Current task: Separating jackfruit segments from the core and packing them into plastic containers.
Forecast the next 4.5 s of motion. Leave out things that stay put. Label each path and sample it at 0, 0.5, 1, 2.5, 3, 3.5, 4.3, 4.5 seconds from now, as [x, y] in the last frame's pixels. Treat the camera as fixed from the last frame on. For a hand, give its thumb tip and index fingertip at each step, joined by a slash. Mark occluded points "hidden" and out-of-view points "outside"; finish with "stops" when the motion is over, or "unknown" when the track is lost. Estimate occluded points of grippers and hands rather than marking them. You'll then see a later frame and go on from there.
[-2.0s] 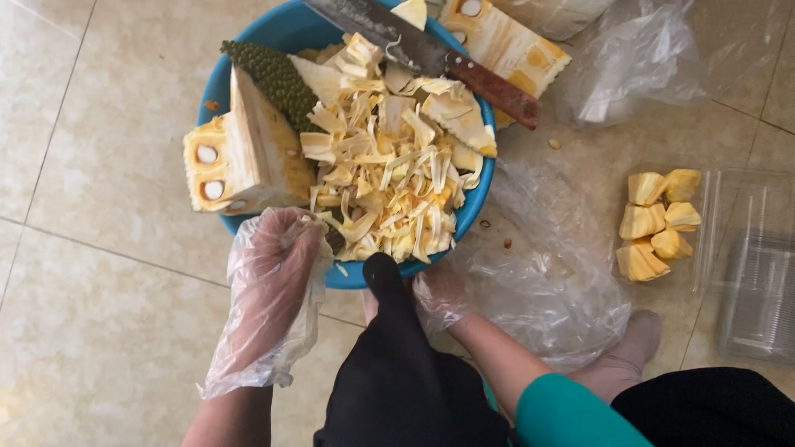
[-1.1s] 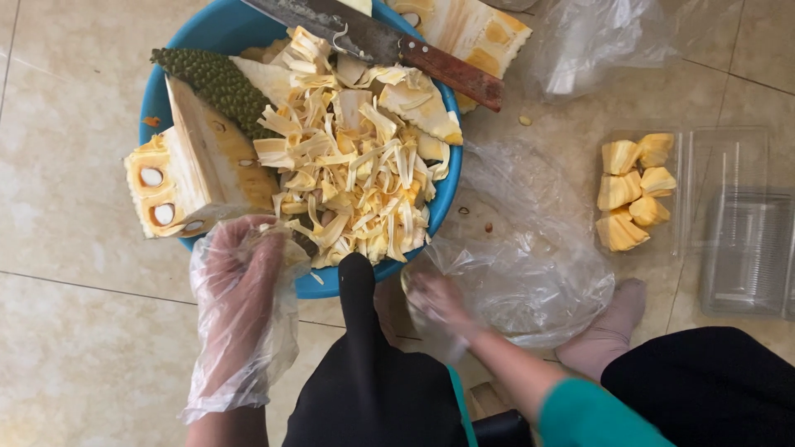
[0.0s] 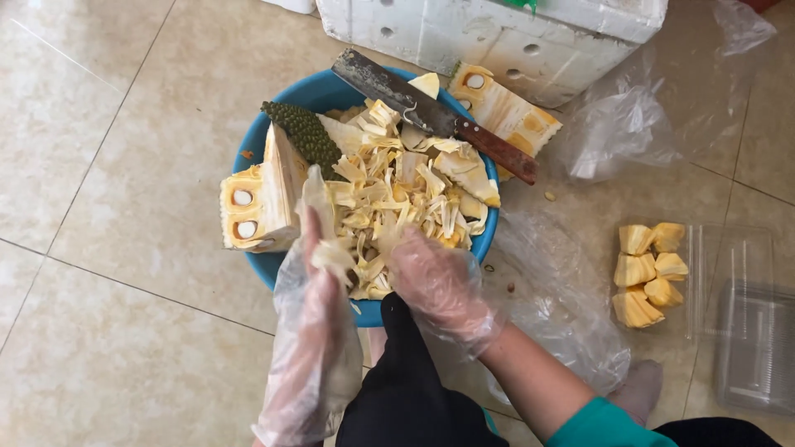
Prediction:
left hand: [330, 256]/[329, 205] [297, 282]/[294, 233] [293, 273]/[311, 246] [205, 280]/[268, 249] [157, 303]/[216, 260] [282, 243]/[302, 236] [81, 332]/[123, 336] [128, 321]/[151, 336]
right hand: [409, 251]/[397, 244] [465, 251]/[447, 203] [379, 135]/[394, 108] [432, 217]/[408, 201] [477, 191]/[461, 178] [336, 305]/[321, 285] [476, 272]/[463, 259] [390, 191]/[374, 153]

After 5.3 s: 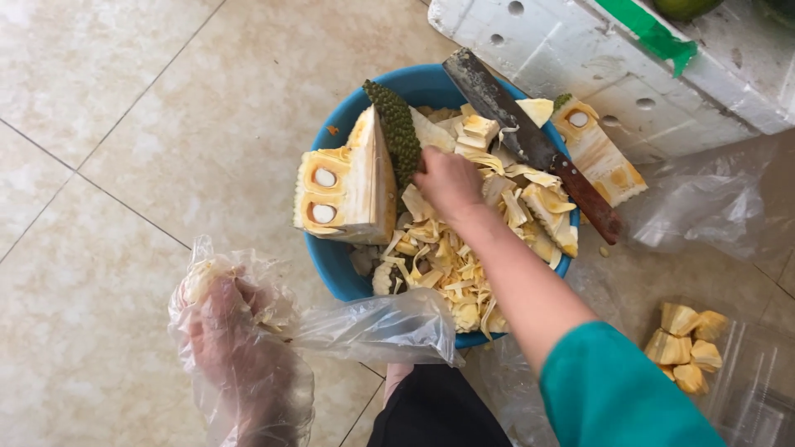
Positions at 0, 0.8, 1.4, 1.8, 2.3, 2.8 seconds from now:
small yellow jackfruit scrap: hidden hidden [486, 261] [493, 282] [481, 283] [496, 267]
left hand: [224, 282]/[246, 304] [400, 287]/[396, 266] [479, 294]/[478, 269] [478, 310]/[490, 302] [474, 282]/[464, 280] [487, 279]/[471, 277]
right hand: [413, 178]/[424, 178] [496, 220]/[497, 211] [496, 277]/[492, 266] [507, 298]/[494, 277] [512, 305]/[494, 282] [522, 299]/[506, 260]

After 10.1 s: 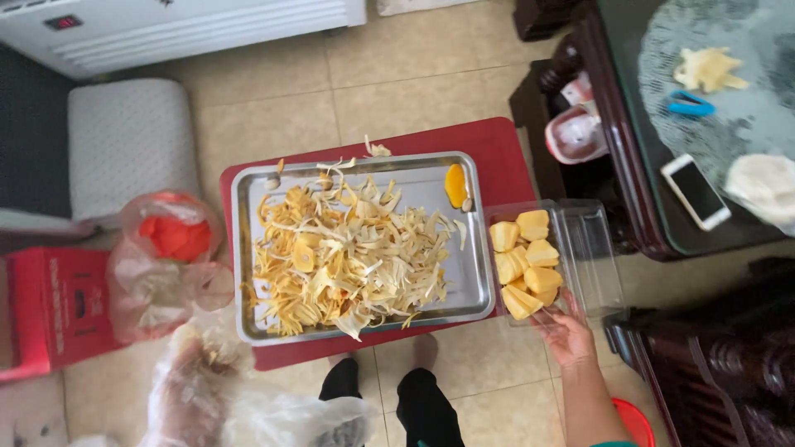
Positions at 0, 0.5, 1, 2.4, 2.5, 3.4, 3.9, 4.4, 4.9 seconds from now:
clear plastic clamshell container of jackfruit segments: [547, 262] [550, 287] stops
left hand: [198, 336]/[195, 341] [256, 333]/[265, 324] [273, 350]/[276, 350] [320, 412]/[357, 358] [453, 379]/[453, 342] [488, 414]/[494, 406] [506, 418]/[510, 412] [517, 421]/[530, 406] [417, 387]/[423, 358]
right hand: [553, 316]/[561, 288] [557, 314]/[547, 319] [441, 414]/[411, 415] [406, 321]/[392, 276] [410, 323]/[394, 281] [489, 241]/[429, 209] [482, 258]/[421, 241] [515, 231]/[427, 228] [451, 222]/[485, 166]

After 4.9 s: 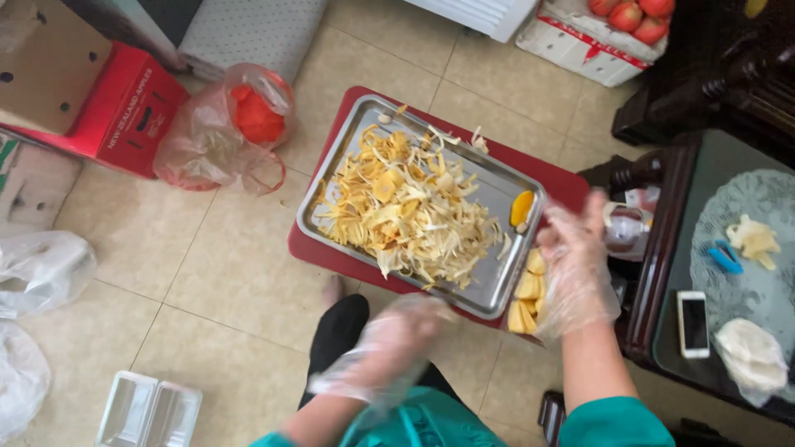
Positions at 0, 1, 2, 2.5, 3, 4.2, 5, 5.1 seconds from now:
yellow jackfruit segment: [386, 185] [397, 174] [403, 189] [413, 186] [451, 203] [465, 225] [443, 200] [440, 198]
left hand: [430, 326]/[443, 310] [320, 266]/[285, 208] [403, 176]/[414, 181] [421, 182]/[430, 186] [441, 200]/[445, 207] [462, 237]/[466, 220] [431, 196]/[437, 192] [427, 193]/[430, 189]
right hand: [550, 213]/[588, 192] [409, 173]/[415, 165] [440, 205]/[458, 170] [458, 209]/[463, 222] [477, 226]/[479, 224] [465, 238]/[475, 231] [460, 236]/[463, 223] [461, 232]/[464, 221]

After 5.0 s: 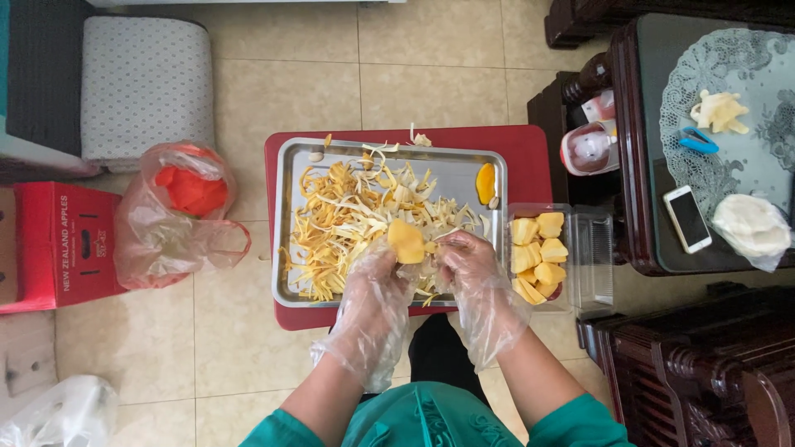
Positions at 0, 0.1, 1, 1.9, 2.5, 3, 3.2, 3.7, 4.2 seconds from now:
yellow jackfruit segment: [405, 241] [400, 240] [355, 265] [424, 267] [429, 251] [567, 274] [562, 276] [529, 295] [537, 287]
left hand: [390, 245]/[396, 232] [385, 244]/[388, 231] [343, 270]/[345, 261] [409, 270]/[410, 255] [415, 242]/[421, 236] [384, 235]/[386, 237] [363, 236]/[329, 220] [348, 240]/[330, 228] [276, 259]/[333, 254]
right hand: [437, 258]/[435, 243] [436, 256]/[436, 242] [439, 262]/[441, 246] [470, 224]/[453, 231] [436, 271]/[449, 257] [572, 285]/[564, 287] [576, 284]/[570, 289] [527, 291]/[547, 305] [541, 293]/[563, 299]

